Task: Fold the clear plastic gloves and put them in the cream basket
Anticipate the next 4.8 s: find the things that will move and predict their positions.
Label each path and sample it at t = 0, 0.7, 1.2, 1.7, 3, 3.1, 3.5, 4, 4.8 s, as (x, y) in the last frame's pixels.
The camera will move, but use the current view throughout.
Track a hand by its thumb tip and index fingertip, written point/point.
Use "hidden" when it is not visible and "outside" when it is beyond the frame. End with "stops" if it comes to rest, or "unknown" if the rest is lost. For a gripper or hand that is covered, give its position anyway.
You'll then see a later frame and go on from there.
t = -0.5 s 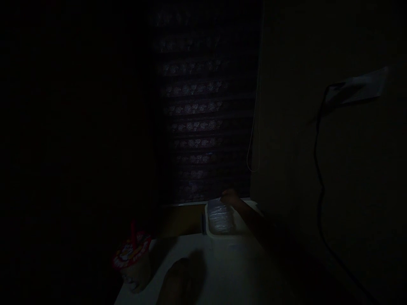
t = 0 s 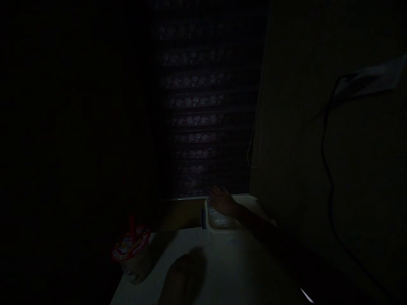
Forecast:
left hand: (198, 269)/(199, 259) (196, 271)/(204, 259) (189, 276)/(195, 261) outside (207, 304)/(215, 298) outside/(214, 289) outside/(215, 284) outside outside
right hand: (209, 200)/(208, 193) (210, 215)/(206, 210) (214, 199)/(210, 192) outside outside outside outside/(248, 290) outside (284, 286)/(280, 286)

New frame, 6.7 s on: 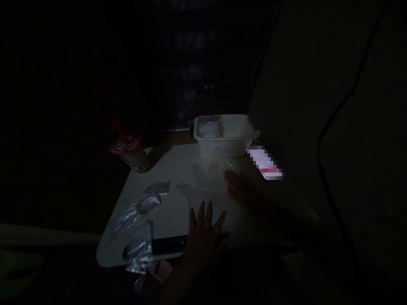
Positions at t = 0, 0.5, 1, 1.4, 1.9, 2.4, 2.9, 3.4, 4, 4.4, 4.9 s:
clear plastic glove: (211, 190) (208, 196) (202, 200) (208, 202) (213, 206) (214, 205) (215, 205) (216, 200) (221, 192) (223, 195) (226, 190)
left hand: (225, 239)/(226, 213) (224, 247)/(226, 221) (223, 245)/(224, 220) (203, 230)/(203, 213) (188, 221)/(189, 208) (185, 229)/(190, 214) (187, 223)/(192, 207) (201, 231)/(202, 209) (200, 229)/(203, 205) (233, 248)/(236, 224) (235, 216)/(242, 198)
right hand: (227, 194)/(222, 180) (208, 172)/(205, 167) (182, 187)/(182, 189) (194, 187)/(189, 182) (207, 181)/(206, 184) (206, 181)/(201, 176) (213, 184)/(202, 174) (204, 202)/(197, 189) (237, 178)/(235, 172) (249, 180)/(249, 182) (238, 186)/(240, 167)

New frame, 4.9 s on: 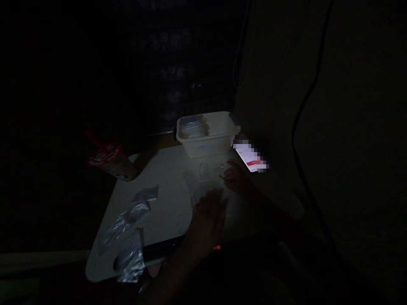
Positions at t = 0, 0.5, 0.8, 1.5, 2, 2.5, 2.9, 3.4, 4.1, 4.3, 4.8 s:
left hand: (222, 213)/(228, 195) (216, 182)/(215, 182) (207, 185)/(207, 185) (216, 206)/(216, 191) (215, 204)/(216, 192) (218, 201)/(219, 190) (209, 195)/(210, 183) (209, 200)/(210, 189) (223, 203)/(219, 187) (222, 203)/(219, 188) (225, 207)/(224, 190)
right hand: (225, 183)/(226, 164) (227, 186)/(225, 170) (225, 190)/(222, 183) (224, 199)/(219, 191) (225, 198)/(221, 191) (228, 198)/(223, 194) (229, 198)/(222, 192) (224, 189)/(219, 184) (224, 191)/(219, 185) (231, 196)/(226, 189) (216, 181)/(210, 176)

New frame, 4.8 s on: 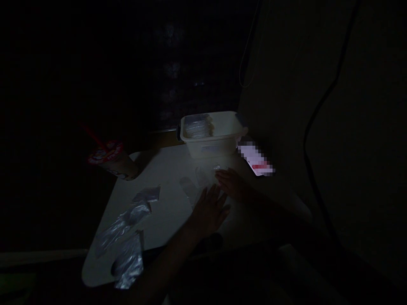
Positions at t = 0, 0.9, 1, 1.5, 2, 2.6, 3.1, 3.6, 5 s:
clear plastic glove: (212, 188) (217, 210) (218, 210) (217, 215) (212, 205) (210, 201) (211, 200) (206, 201) (211, 196)
left hand: (229, 212)/(228, 194) (195, 258)/(201, 228) (198, 253)/(203, 226) (200, 234)/(207, 224) (194, 218)/(197, 217) (188, 208)/(188, 197) (206, 213)/(200, 194) (209, 214)/(192, 192) (219, 221)/(223, 212)
right hand: (220, 184)/(214, 178) (245, 230)/(234, 228) (243, 228)/(234, 227) (239, 225)/(231, 217) (229, 205)/(228, 209) (224, 196)/(225, 202) (222, 197)/(217, 186) (212, 200)/(211, 185) (231, 191)/(226, 181)

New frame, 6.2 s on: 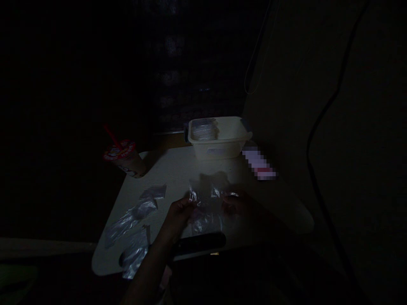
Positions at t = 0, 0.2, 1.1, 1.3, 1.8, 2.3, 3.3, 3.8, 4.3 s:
clear plastic glove: (208, 206) (208, 204) (208, 200) (211, 200) (215, 202) (216, 204) (207, 197) (210, 199) (211, 198)
left hand: (199, 203)/(199, 209) (196, 203)/(197, 205) (205, 210)/(205, 193) (204, 213)/(206, 194) (206, 209)/(205, 193) (204, 209)/(205, 191) (206, 193)/(208, 190) (202, 196)/(207, 195) (203, 200)/(204, 190)
right hand: (223, 198)/(221, 204) (226, 198)/(223, 202) (211, 203)/(206, 189) (200, 214)/(200, 194) (224, 201)/(226, 187) (222, 189)/(223, 191) (213, 194)/(214, 199) (217, 195)/(218, 197) (225, 189)/(218, 187)

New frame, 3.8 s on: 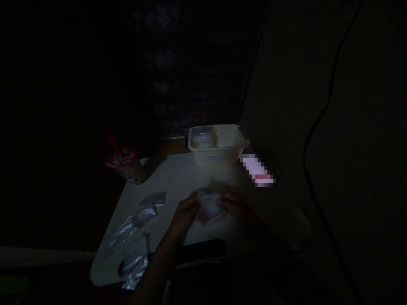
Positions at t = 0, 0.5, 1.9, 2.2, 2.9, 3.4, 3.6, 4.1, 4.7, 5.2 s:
clear plastic glove: (209, 206) (211, 204) (205, 206) (203, 204) (204, 122) (202, 131) stops
clear plastic glove: (153, 199) (153, 199) (153, 199) (153, 199) (153, 199) (153, 199) (153, 201) (154, 204) (176, 183) (203, 195)
right hand: (217, 202)/(217, 204) (224, 196)/(217, 194) (213, 195)/(209, 193) (208, 196)/(207, 198) (210, 121)/(211, 116) (208, 121)/(207, 120) (208, 123)/(203, 120) (159, 199)/(159, 199) (173, 178)/(173, 182) (200, 181)/(207, 183)

